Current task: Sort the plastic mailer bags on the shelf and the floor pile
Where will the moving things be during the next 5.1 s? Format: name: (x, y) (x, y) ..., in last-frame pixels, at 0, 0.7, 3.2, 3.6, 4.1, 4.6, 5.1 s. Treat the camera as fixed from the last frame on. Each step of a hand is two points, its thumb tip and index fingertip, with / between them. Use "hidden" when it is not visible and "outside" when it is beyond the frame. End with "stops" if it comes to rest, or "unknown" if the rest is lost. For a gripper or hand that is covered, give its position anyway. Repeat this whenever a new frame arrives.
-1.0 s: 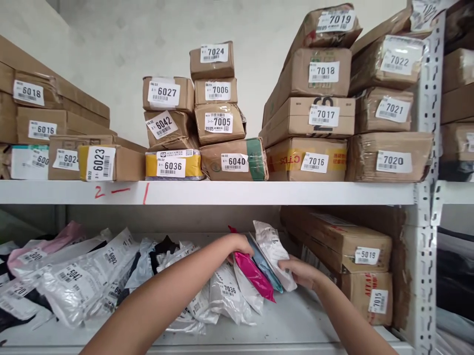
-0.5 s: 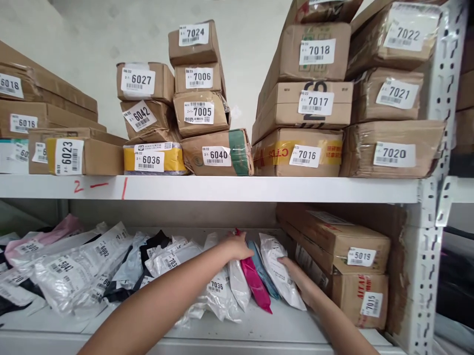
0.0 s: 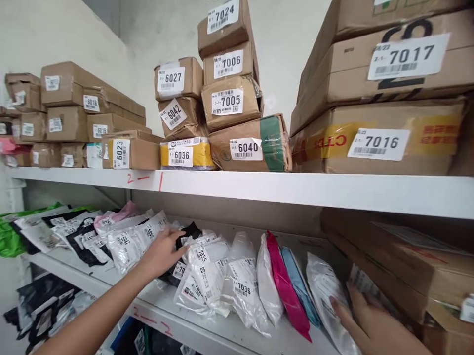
bunch of white mailers, 7035 on top: (205, 271) (188, 255) (182, 251) (188, 251) (191, 250) (185, 251) (188, 255)
black mailer with white label: (185, 245) (175, 259) (181, 267) (179, 267) (185, 238) (176, 264) (179, 262)
left hand: (188, 243)/(186, 231) (175, 255)/(193, 239) (192, 254)/(200, 246) (194, 254)/(203, 252) (196, 274)/(201, 282) (172, 266)/(199, 235) (159, 276)/(192, 239)
right hand: (331, 297)/(337, 282) (197, 290)/(193, 274) (188, 260)/(193, 251) (213, 265)/(209, 247) (207, 272)/(202, 259) (209, 279)/(212, 249) (208, 286)/(207, 254)

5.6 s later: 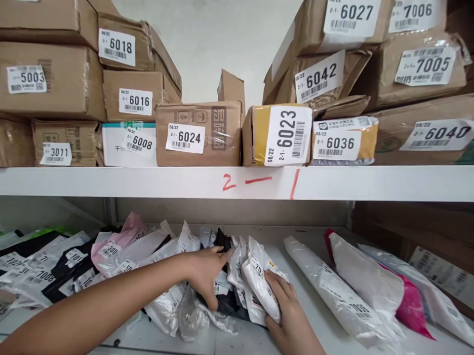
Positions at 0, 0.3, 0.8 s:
bunch of white mailers, 7035 on top: (257, 279) (271, 270) (259, 275)
white mailer 5042: (167, 291) (166, 287) (160, 281)
left hand: (212, 313)/(232, 250) (192, 301)/(182, 253) (174, 284)/(161, 267)
right hand: (274, 316)/(261, 274) (282, 284)/(274, 262) (259, 308)/(264, 269)

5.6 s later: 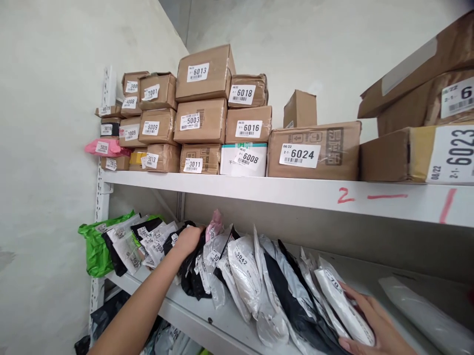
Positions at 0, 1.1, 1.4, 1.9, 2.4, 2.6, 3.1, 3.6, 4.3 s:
bunch of white mailers, 7035 on top: (339, 301) (342, 302) (350, 304) (356, 306) (354, 294) (362, 290) (330, 294) (353, 303) (358, 302)
black mailer with white label: (300, 301) (305, 313) (304, 312) (333, 329) (321, 327) (327, 326) (310, 316) (321, 323) (315, 322)
left hand: (201, 233)/(205, 232) (309, 292)/(297, 252) (297, 269)/(299, 269) (333, 328)/(327, 307) (319, 298)/(325, 310) (326, 324)/(328, 318) (299, 308)/(322, 326) (314, 286)/(318, 279) (352, 301)/(336, 292)
right hand: (339, 327)/(336, 284) (366, 341)/(338, 278) outside/(343, 280) outside/(349, 285) (379, 338)/(350, 288) (385, 333)/(355, 291) outside/(333, 288) outside/(350, 298) outside/(348, 293)

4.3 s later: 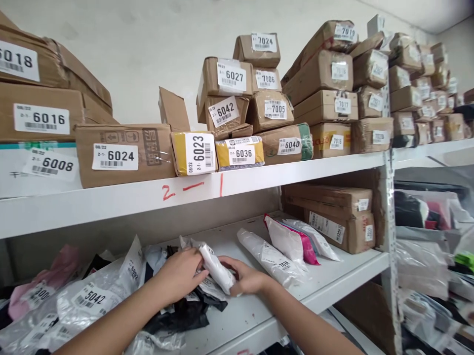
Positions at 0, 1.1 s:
bunch of white mailers, 7035 on top: (213, 266) (209, 277)
left hand: (206, 270)/(201, 269) (211, 272)/(214, 272)
right hand: (231, 297)/(212, 261) (275, 294)/(261, 256)

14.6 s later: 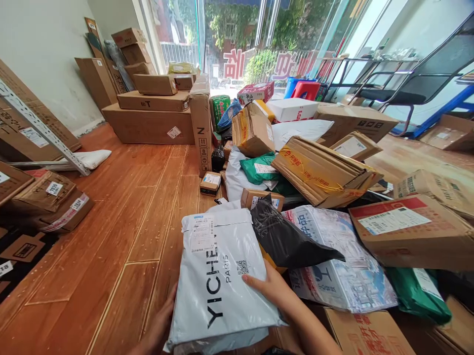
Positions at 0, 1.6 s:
pale blue YICHEN mailer: (221, 276) (167, 239)
right hand: (243, 276)/(246, 261) (277, 308)/(274, 282)

